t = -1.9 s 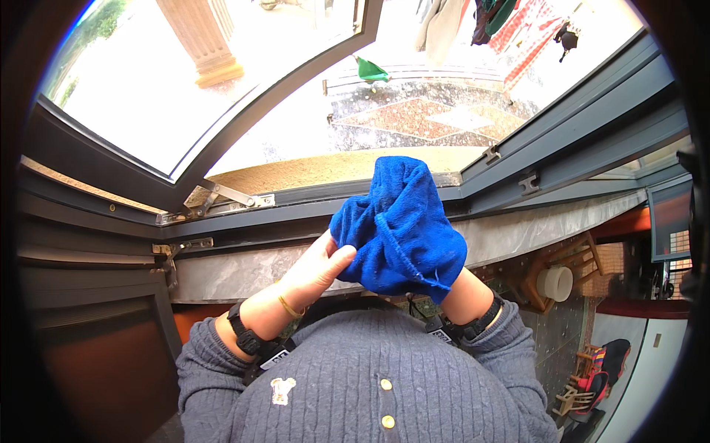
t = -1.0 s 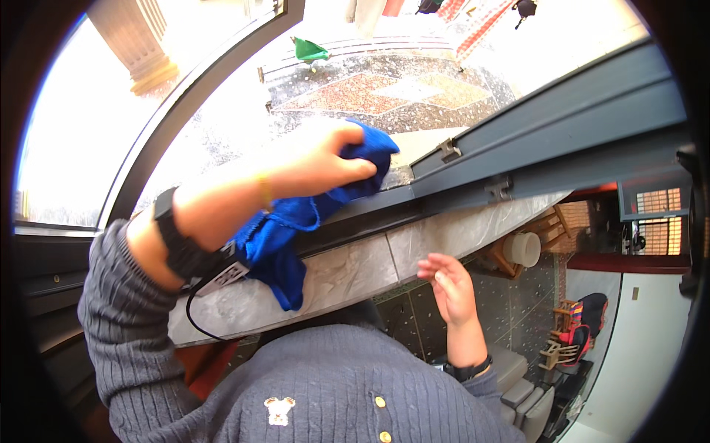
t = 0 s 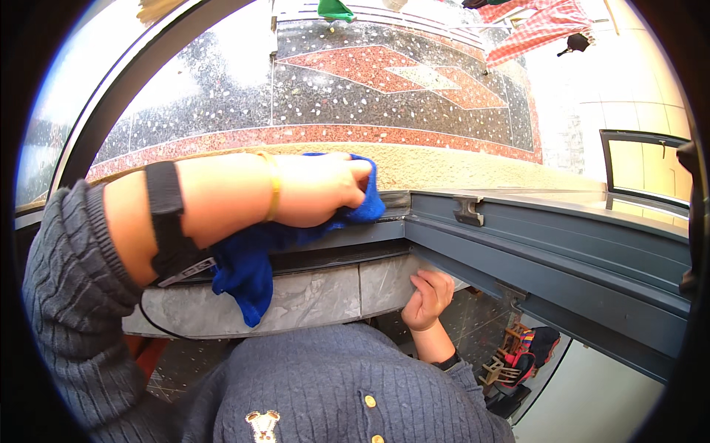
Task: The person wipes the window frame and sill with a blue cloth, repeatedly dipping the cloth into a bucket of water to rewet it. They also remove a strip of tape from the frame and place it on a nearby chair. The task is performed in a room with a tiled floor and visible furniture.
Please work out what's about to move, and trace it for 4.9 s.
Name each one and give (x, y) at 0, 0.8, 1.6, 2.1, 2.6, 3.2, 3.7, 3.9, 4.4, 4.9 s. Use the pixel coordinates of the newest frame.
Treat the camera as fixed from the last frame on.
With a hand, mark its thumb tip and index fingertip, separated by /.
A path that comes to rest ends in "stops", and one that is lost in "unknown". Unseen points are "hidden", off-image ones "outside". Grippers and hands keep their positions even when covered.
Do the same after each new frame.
blue cloth: (266, 241) (266, 239) (258, 266) (260, 259) (256, 258) (266, 246) (642, 275) (527, 239) (550, 275) (385, 252)
left hand: (335, 213)/(349, 214) (384, 211)/(388, 194) (388, 207)/(390, 202) (382, 205)/(381, 200) (367, 202)/(381, 195) (379, 185)/(401, 184) (585, 302)/(653, 260) (492, 262)/(528, 224) (500, 282)/(510, 264) (366, 242)/(363, 220)

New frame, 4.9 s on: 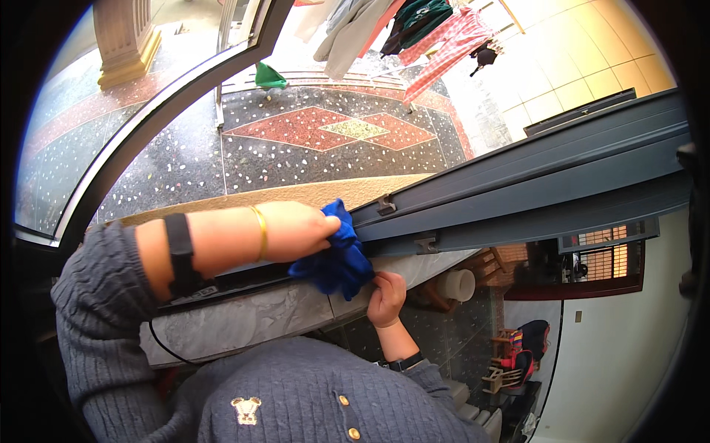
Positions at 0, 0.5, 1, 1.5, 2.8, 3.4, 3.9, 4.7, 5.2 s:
blue cloth: (338, 255) (339, 257) (351, 203) (370, 199) (349, 231) (359, 232) (367, 228) (369, 238) (337, 217)
left hand: (322, 250)/(317, 235) (377, 220)/(391, 204) (378, 244)/(372, 224) (363, 241)/(368, 217) (370, 283)/(390, 251) (380, 282)/(393, 257) (391, 279)/(401, 256) (397, 306)/(417, 252) (392, 290)/(410, 257)

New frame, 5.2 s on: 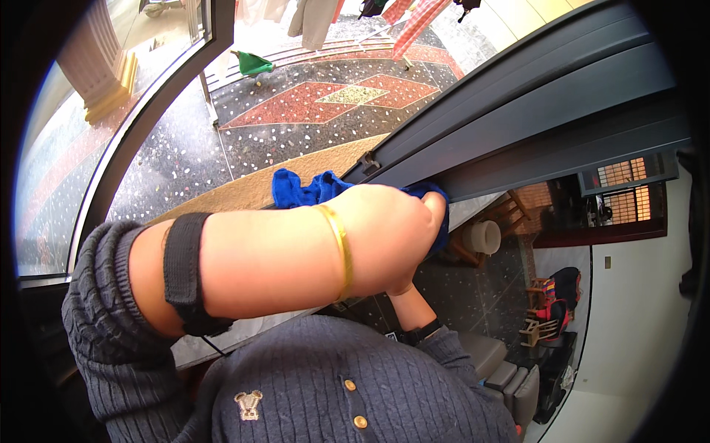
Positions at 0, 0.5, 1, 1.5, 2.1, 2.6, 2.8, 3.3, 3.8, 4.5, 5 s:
blue cloth: (316, 188) (364, 202) (354, 204) (334, 203) (334, 203) (330, 196) (335, 220) (331, 213) (335, 239) (339, 245) (328, 238)
left hand: (389, 258)/(404, 219) (353, 259)/(384, 217) (361, 262)/(397, 220) (352, 263)/(378, 216) (384, 257)/(407, 234) (356, 249)/(398, 229) (334, 247)/(365, 225) (326, 166)/(343, 154) (360, 176)/(365, 166) (356, 184)/(360, 178) (356, 182)/(356, 173)
right hand: (380, 245)/(381, 231) (384, 254)/(381, 243) (383, 254)/(382, 244) (385, 254)/(383, 243) (383, 251)/(384, 242) (386, 254)/(385, 243) (387, 256)/(384, 245) (391, 256)/(386, 246) (392, 259)/(388, 247) (393, 255)/(387, 245) (383, 254)/(380, 244)

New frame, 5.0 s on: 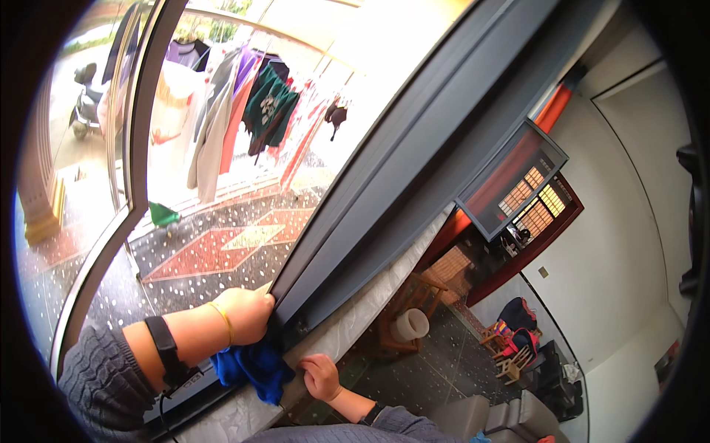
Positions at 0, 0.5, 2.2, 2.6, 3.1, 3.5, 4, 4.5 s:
blue cloth: (255, 368) (237, 352) (460, 367) (446, 337) (413, 324) (401, 334) (404, 328) (414, 321)
left hand: (259, 321)/(258, 314) (214, 321)/(227, 317) (401, 383)/(405, 367) (396, 332)/(395, 321) (405, 318)/(401, 308) (405, 339)/(398, 333) (412, 339)/(405, 334) (418, 332)/(412, 327)
right hand: (308, 370)/(301, 363) (309, 366)/(304, 360) (470, 363)/(469, 355) (468, 333)/(465, 329) (433, 329)/(432, 325) (397, 345)/(394, 342) (405, 336)/(402, 334) (415, 329)/(417, 329)

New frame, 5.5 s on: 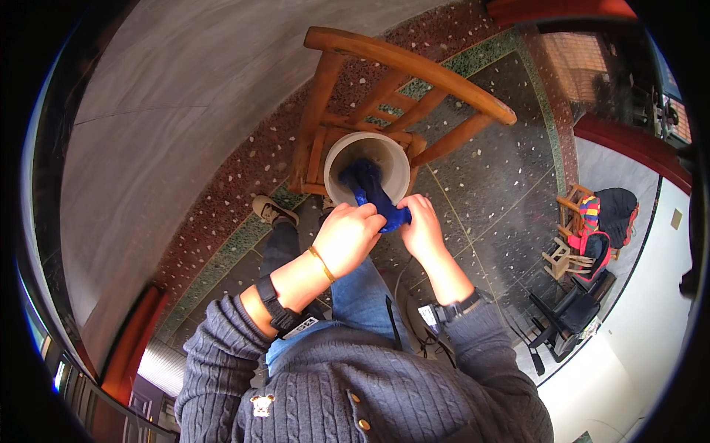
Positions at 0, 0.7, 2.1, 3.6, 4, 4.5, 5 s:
blue cloth: (372, 194) (381, 189) (358, 176) (363, 184) (382, 216) (365, 181) (375, 184)
left hand: (373, 237)/(381, 223) (399, 276)/(416, 250) (351, 204)/(365, 180) (351, 197)/(350, 190) (331, 169)/(374, 170) (371, 163)/(357, 152) (382, 178)/(371, 166)
right hand: (404, 218)/(401, 203) (400, 272)/(403, 226) (369, 203)/(376, 175) (360, 183)/(353, 185) (409, 223)/(378, 211) (372, 204)/(373, 198) (385, 185)/(382, 169)

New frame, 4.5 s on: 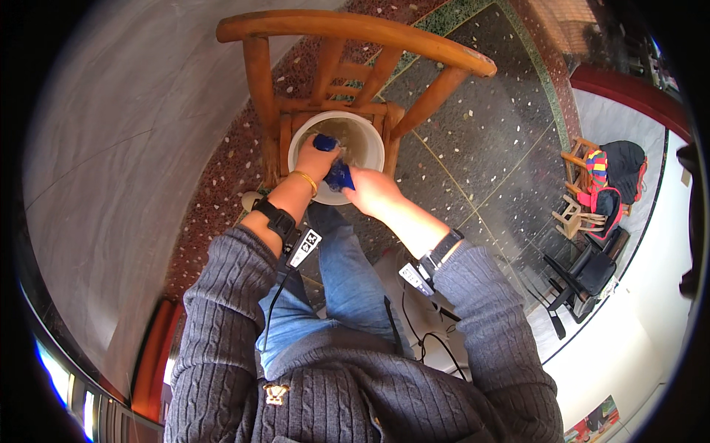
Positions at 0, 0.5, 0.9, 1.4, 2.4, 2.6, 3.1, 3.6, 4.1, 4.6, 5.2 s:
blue cloth: (335, 166) (340, 170) (358, 195) (350, 188) (350, 200) (356, 204) (345, 191) (344, 221) (347, 197) (343, 232) (220, 385)
left hand: (342, 145)/(326, 135) (347, 163)/(333, 151) (366, 229)/(365, 211) (344, 146)/(349, 158) (325, 137)/(347, 156) (348, 165)/(349, 153) (304, 165)/(313, 181) (374, 172)/(362, 191) (367, 162)/(355, 169) (300, 242)/(306, 213) (236, 405)/(225, 401)
right hand: (347, 190)/(348, 183) (355, 168)/(353, 150) (369, 151)/(353, 163) (348, 206)/(362, 205) (367, 211)/(356, 188) (389, 184)/(376, 170) (377, 188)/(381, 181) (342, 288)/(337, 285) (338, 240)/(332, 236) (384, 205)/(366, 202) (196, 345)/(217, 356)

